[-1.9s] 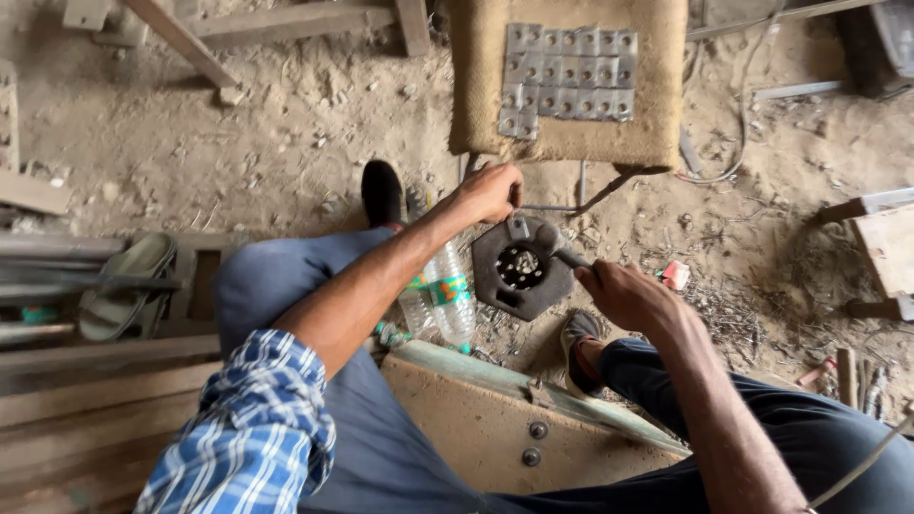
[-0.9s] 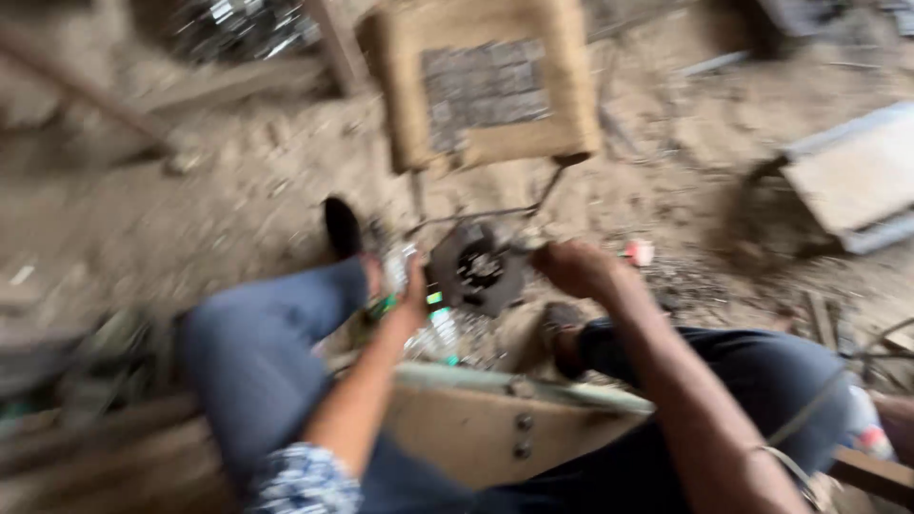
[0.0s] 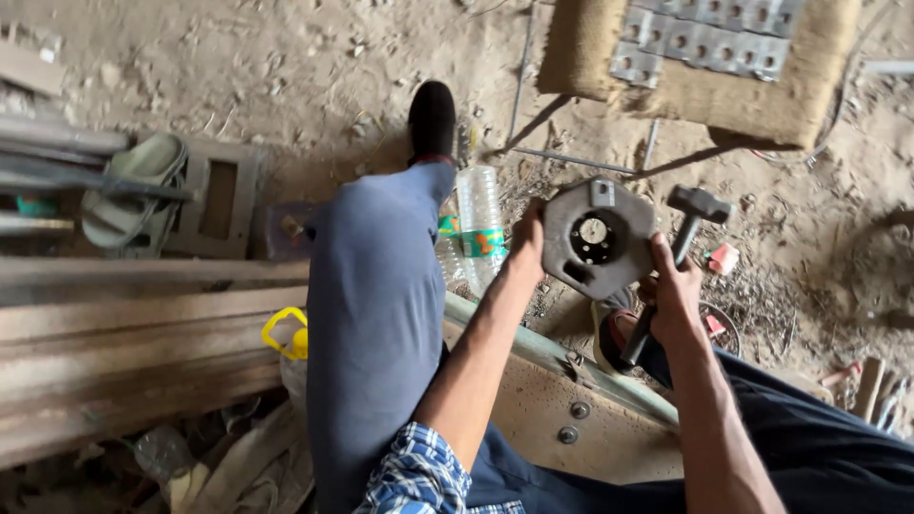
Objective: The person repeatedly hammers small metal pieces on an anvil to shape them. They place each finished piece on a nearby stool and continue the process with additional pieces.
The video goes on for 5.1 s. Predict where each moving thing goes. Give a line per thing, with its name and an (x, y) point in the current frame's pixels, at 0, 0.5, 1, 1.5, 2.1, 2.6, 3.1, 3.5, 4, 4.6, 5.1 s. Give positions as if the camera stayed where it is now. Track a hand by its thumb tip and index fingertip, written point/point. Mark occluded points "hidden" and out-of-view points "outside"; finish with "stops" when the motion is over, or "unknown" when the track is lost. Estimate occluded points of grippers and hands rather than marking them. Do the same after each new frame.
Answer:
steel hammer: (674, 260) (710, 277) (689, 285) (697, 263) (641, 257) (641, 289) (632, 313) (617, 291) (605, 308) (590, 302) (636, 307)
small metal plate with a hole: (603, 193) (603, 193) (603, 193) (603, 193) hidden hidden hidden hidden hidden hidden (513, 217)
hexagonal iron anvil block: (598, 238) (635, 254) (601, 267) stops
left hand: (541, 200)/(557, 217) (566, 204)/(585, 234) (538, 209)/(553, 228) (535, 215)/(551, 240) (546, 216)/(541, 189) (534, 254)/(534, 240) (515, 186)/(521, 186) (531, 184)/(532, 177) (544, 188)/(550, 178) (549, 178)/(555, 167) (516, 223)/(514, 199)
right hand: (661, 239)/(655, 257) (696, 266)/(690, 282) (670, 272)/(667, 291) (681, 282)/(675, 296) (632, 270)/(641, 283) (632, 296)/(670, 291) (610, 305)/(650, 255) (576, 316)/(630, 246) (574, 341)/(633, 273) (565, 331)/(614, 267) (619, 304)/(651, 257)

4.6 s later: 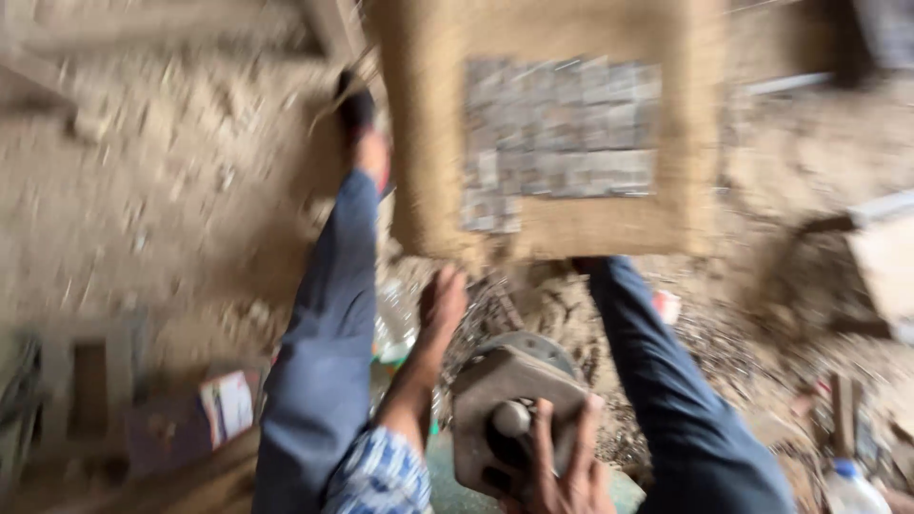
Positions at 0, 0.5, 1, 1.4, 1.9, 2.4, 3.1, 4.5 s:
steel hammer: (523, 450) (563, 488) (556, 488) (555, 486) (557, 494) (561, 498) outside (534, 495)
small metal plate with a hole: hidden (386, 372) (470, 413) (473, 393) (471, 401) (469, 394) (482, 378) (477, 372)
left hand: (461, 279)/(464, 266) (414, 384)/(408, 352) (480, 439)/(469, 408) (488, 418)/(473, 385) (491, 429)/(471, 381) (487, 425)/(469, 377) (471, 402)/(470, 371) (483, 409)/(466, 370)
right hand: (503, 490)/(538, 402) (543, 486)/(563, 428) (540, 489)/(565, 427) (543, 493)/(569, 429) (544, 500)/(574, 438) (547, 505)/(573, 441) (546, 505)/(587, 471) outside/(525, 467)

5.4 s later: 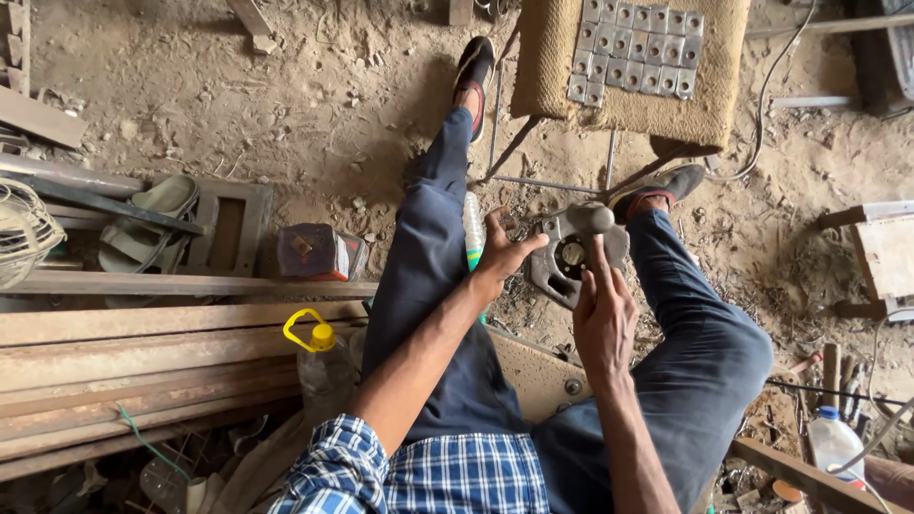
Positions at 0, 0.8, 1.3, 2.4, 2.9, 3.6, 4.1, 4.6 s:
steel hammer: (601, 254) (609, 299) (609, 292) (603, 287) (602, 288) (601, 286) (601, 283) (581, 259)
small metal plate with a hole: (553, 228) (527, 233) (546, 240) (550, 231) (546, 227) (550, 232) stops
left hand: (544, 243)/(506, 212) (547, 231)/(545, 225) (555, 249)/(554, 236) (561, 242)/(550, 214) (561, 235)/(545, 204) (567, 246)/(555, 219) (514, 226)/(530, 201) (505, 228)/(518, 202)
right hand: (588, 270)/(599, 231) (598, 304)/(654, 266) (596, 301)/(633, 259) (597, 299)/(620, 262) (596, 300)/(619, 262) (596, 301)/(617, 266) (595, 301)/(598, 263) (568, 271)/(574, 236)

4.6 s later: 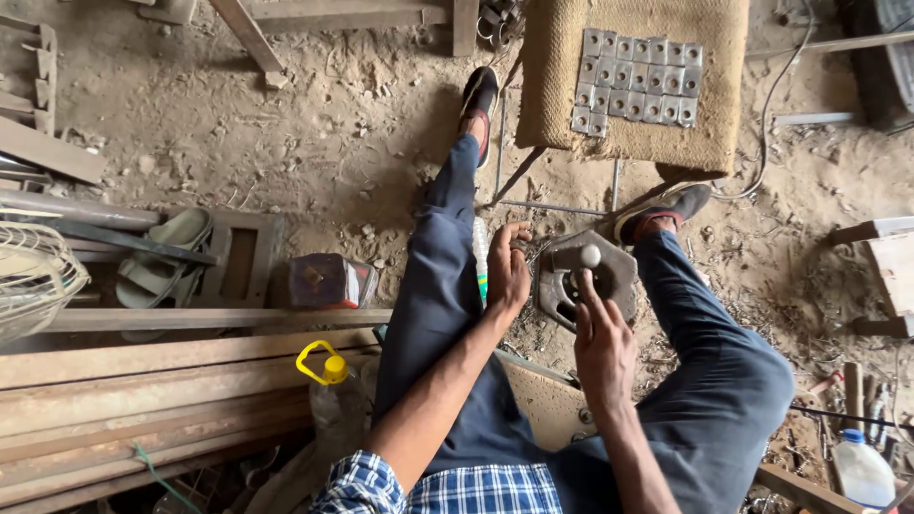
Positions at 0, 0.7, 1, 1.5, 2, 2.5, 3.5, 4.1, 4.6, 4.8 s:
steel hammer: (591, 288) (606, 326) (596, 322) (588, 320) (587, 319) (587, 321) (593, 322) (594, 324) (597, 326) (602, 338)
small metal plate with a hole: (563, 258) (553, 255) (522, 252) (615, 131) stops
left hand: (514, 255)/(526, 230) (557, 265)/(545, 247) (543, 244)/(540, 238) (617, 148)/(619, 143) (621, 144)/(624, 136) (619, 136)/(618, 78) (627, 126)/(608, 105) (589, 129)/(568, 101) (590, 133)/(562, 102) (565, 205)/(544, 166)
right hand: (579, 300)/(583, 265) (603, 332)/(653, 288) (598, 329)/(632, 288) (595, 331)/(626, 289) (598, 332)/(630, 288) (597, 331)/(626, 289) (598, 332)/(630, 288) (598, 332)/(630, 288) (600, 335)/(637, 288) (609, 357)/(654, 311)

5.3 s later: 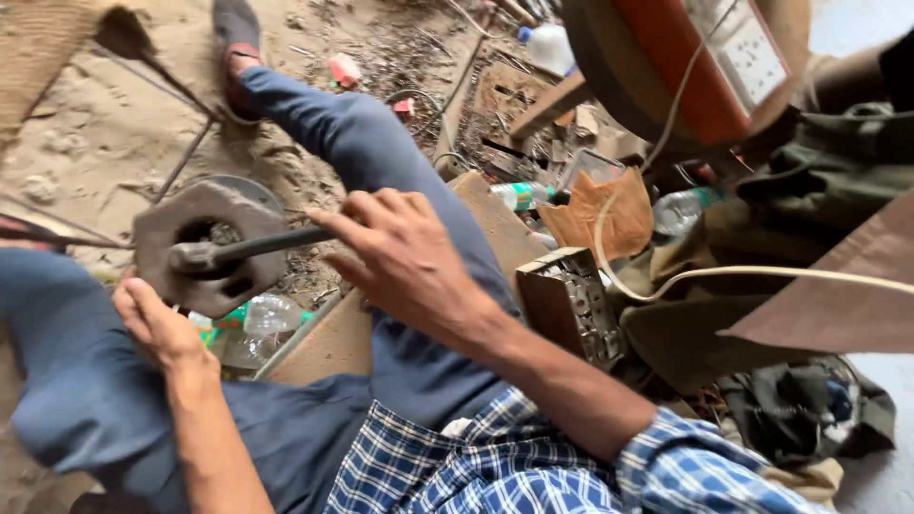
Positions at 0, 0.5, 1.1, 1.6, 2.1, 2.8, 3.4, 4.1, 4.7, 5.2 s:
handful of small metal plates: hidden hidden hidden hidden hidden hidden (598, 290) (610, 352) (277, 320) (308, 311)
left hand: (135, 287)/(140, 274) (135, 262)/(143, 246) (129, 265)/(151, 246) (122, 286)/(133, 270) (119, 288)/(128, 275) (128, 273)/(108, 262) (121, 295)/(89, 284) (216, 329)/(237, 319) (247, 302)/(277, 274) (285, 297)/(307, 276)
right hand: (327, 261)/(314, 211) (610, 269)/(593, 238) (594, 319)/(573, 275) (576, 335)/(563, 279) (601, 318)/(589, 266) (571, 318)/(568, 285) (593, 303)/(580, 284) (609, 345)/(586, 326) (301, 335)/(244, 323) (303, 311)/(287, 298)

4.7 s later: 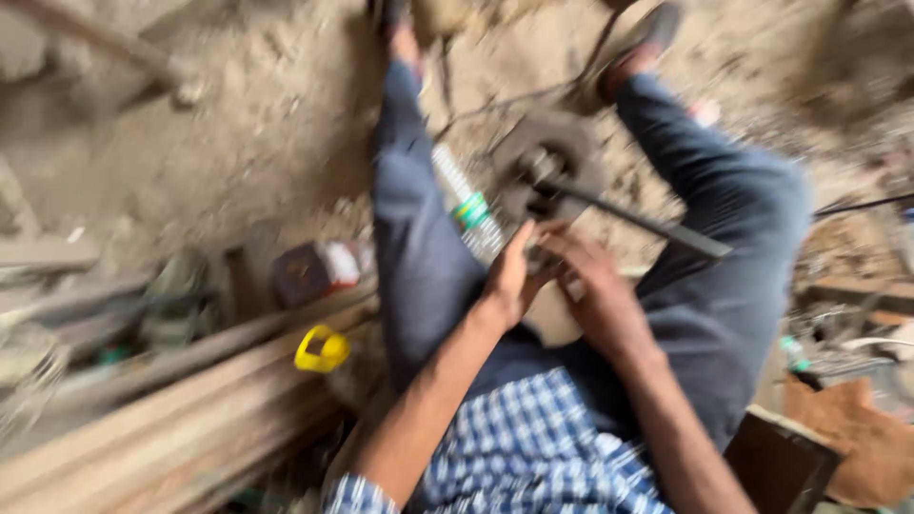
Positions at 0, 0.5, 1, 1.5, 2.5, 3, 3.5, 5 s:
handful of small metal plates: (543, 257) (557, 270) (560, 264) (559, 255) stops
left hand: (525, 226)/(558, 226) (543, 244)/(569, 244) (544, 254)/(559, 241) (557, 253)/(558, 244) (560, 262)/(558, 242) (555, 261)/(555, 242) (561, 254)/(554, 241) (556, 249)/(553, 244)
right hand: (559, 284)/(545, 242) (566, 268)/(564, 249) (580, 264)/(572, 236) (589, 251)/(592, 232) (584, 248)/(585, 239) (583, 251)/(585, 242) (577, 255)/(578, 243) (578, 252)/(576, 246)

